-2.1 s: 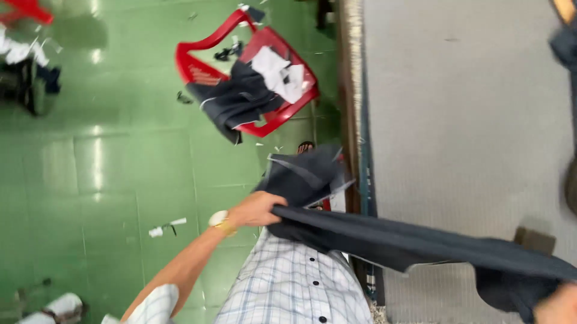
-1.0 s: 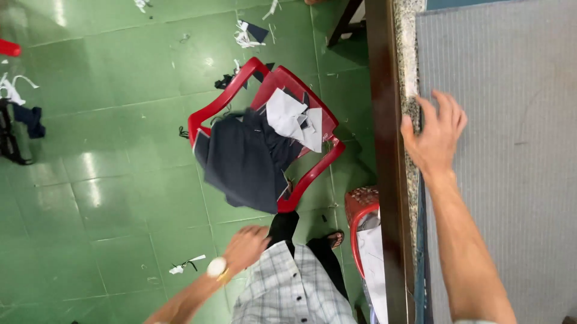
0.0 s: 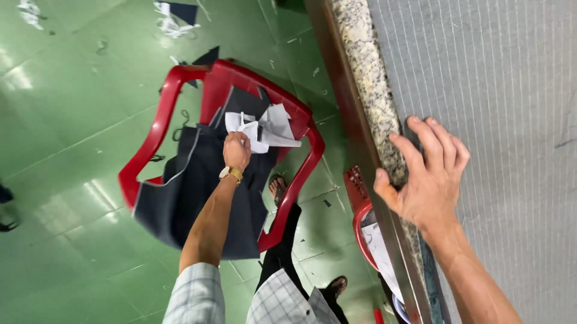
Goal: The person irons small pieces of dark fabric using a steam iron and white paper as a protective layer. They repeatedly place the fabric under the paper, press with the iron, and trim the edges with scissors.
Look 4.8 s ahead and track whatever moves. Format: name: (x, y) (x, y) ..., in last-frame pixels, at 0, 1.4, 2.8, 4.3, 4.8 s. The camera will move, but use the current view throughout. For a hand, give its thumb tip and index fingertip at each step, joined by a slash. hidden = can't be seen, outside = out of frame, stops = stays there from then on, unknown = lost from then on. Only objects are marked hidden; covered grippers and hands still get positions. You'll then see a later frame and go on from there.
white cloth piece with dark strip: (245, 131) outside outside outside outside
white cloth piece with stitched edge: (279, 126) outside outside stops
left hand: (247, 140)/(245, 139) outside outside outside outside
right hand: (379, 168)/(390, 136) outside outside outside outside

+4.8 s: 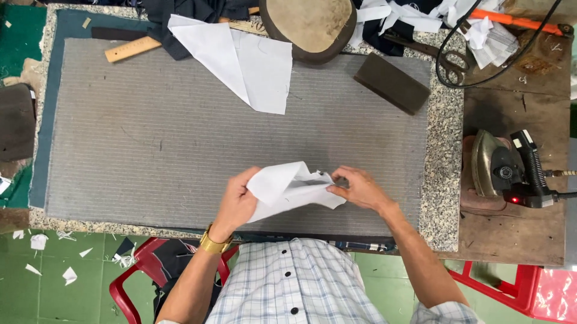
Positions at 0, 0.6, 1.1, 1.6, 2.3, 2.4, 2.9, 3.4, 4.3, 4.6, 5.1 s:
white cloth piece with dark strip: (290, 187) (297, 200) (304, 184) (302, 183) (319, 163) (315, 173) (308, 186) (311, 190) stops
left hand: (265, 175)/(272, 185) (286, 204)/(295, 207) (232, 174)/(241, 181) (247, 183)/(247, 184) (250, 163)/(252, 162) (255, 173)/(256, 173) (258, 180)/(250, 166) (300, 176)/(296, 152) (324, 181)/(324, 155) (323, 181)/(321, 154) (319, 180)/(311, 151)
right hand: (330, 190)/(332, 183) (318, 196)/(313, 186) (378, 170)/(379, 164) (355, 188)/(367, 172) (398, 158)/(406, 148) (378, 169)/(385, 160) (359, 183)/(366, 171) (335, 172)/(352, 150) (345, 176)/(368, 154) (334, 183)/(355, 157) (363, 175)/(379, 154)

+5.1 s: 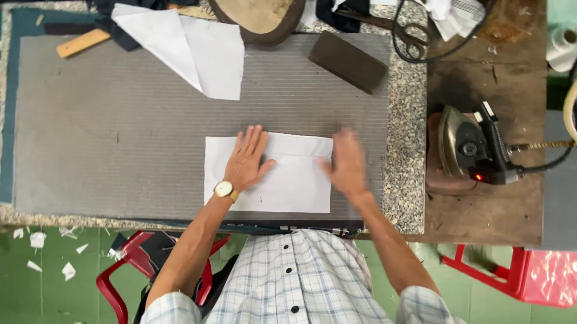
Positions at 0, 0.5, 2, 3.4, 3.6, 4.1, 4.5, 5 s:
steam iron: (473, 147) (470, 145) (243, 133) (208, 165) (230, 191) (299, 178) (249, 139) (268, 151)
left hand: (275, 162)/(266, 133) (195, 205)/(169, 194) (149, 180)/(135, 170) (148, 181)/(134, 170) (149, 182)/(135, 171) (149, 182)/(135, 170) (150, 183)/(135, 170) (179, 145)/(170, 132)
right hand: (319, 154)/(334, 131) (472, 128)/(489, 115) (210, 136)/(222, 130) (165, 187)/(184, 179) (188, 222)/(205, 210) (273, 180)/(288, 171) (206, 143)/(226, 135) (233, 149)/(244, 151)

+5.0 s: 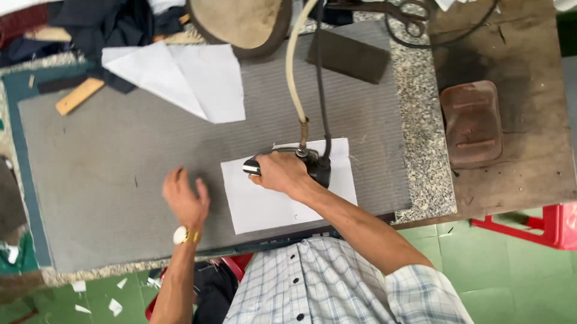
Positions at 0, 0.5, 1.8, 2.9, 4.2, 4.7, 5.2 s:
white cloth piece with dark strip: (287, 193) (287, 193) (287, 193) (287, 193) (274, 161) (271, 169) (271, 169)
steam iron: (288, 168) (334, 153) (391, 133) (396, 132) stops
dark rectangular pressing block: (349, 56) (349, 56) (323, 154) (130, 198) stops
left hand: (198, 179)/(187, 169) (335, 88)/(343, 43) (325, 172)/(327, 137) (184, 190)/(176, 180) (224, 211)/(226, 209) (233, 211)/(219, 199) (280, 203)/(266, 182)
right hand: (255, 176)/(265, 174) (299, 143)/(317, 140) (376, 109)/(393, 114) (376, 109)/(379, 104) (337, 176)/(328, 172) (389, 120)/(406, 91) (306, 203)/(303, 176)

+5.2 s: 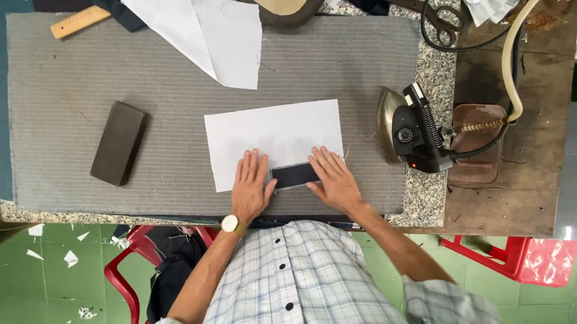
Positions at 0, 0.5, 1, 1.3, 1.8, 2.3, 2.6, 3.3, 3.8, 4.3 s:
steam iron: (411, 131) (411, 131) (409, 129) (379, 151) (253, 184) (236, 137) (287, 116) (368, 159) (270, 178) (346, 152)
left hand: (277, 180)/(267, 156) (280, 181)/(269, 156) (208, 187)/(186, 172) (186, 199)/(171, 189) (187, 194)/(173, 187) (186, 195)/(173, 188) (186, 195)/(173, 188) (185, 195)/(171, 188) (184, 196)/(171, 188) (219, 160)/(202, 151)
right hand: (305, 185)/(307, 157) (376, 171)/(381, 155) (401, 110)/(414, 110) (366, 148)/(376, 135) (218, 209)/(230, 192) (198, 150)/(211, 139) (255, 114)/(270, 107) (349, 162)/(361, 149) (231, 200)/(249, 187) (316, 147)/(340, 141)

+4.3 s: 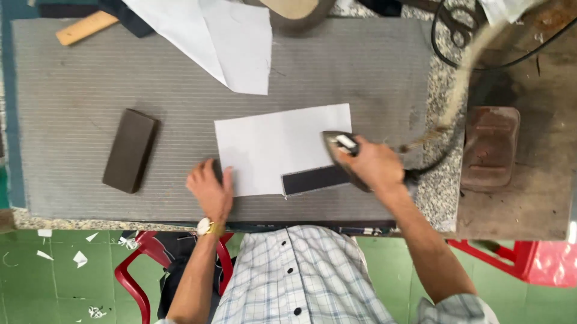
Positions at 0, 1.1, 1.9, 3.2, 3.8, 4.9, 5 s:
white cloth piece with dark strip: (284, 150) (115, 139) (124, 141) stops
white cloth piece with stitched edge: (216, 40) (216, 40) (218, 59) (288, 167) (286, 125) stops
steam iron: (359, 160) (418, 133) (421, 129) stops
left hand: (230, 168)/(212, 159) (47, 105)/(37, 107) (204, 61)/(207, 53) (228, 138)/(236, 130) (276, 138)/(269, 117) (259, 139)/(248, 113) (257, 138)/(245, 112)
right hand: (330, 156)/(352, 149) (407, 102)/(424, 117) (434, 88)/(444, 79) (346, 160)/(343, 147) (322, 148)/(326, 133) (313, 153)/(330, 128) (314, 152)/(330, 127)

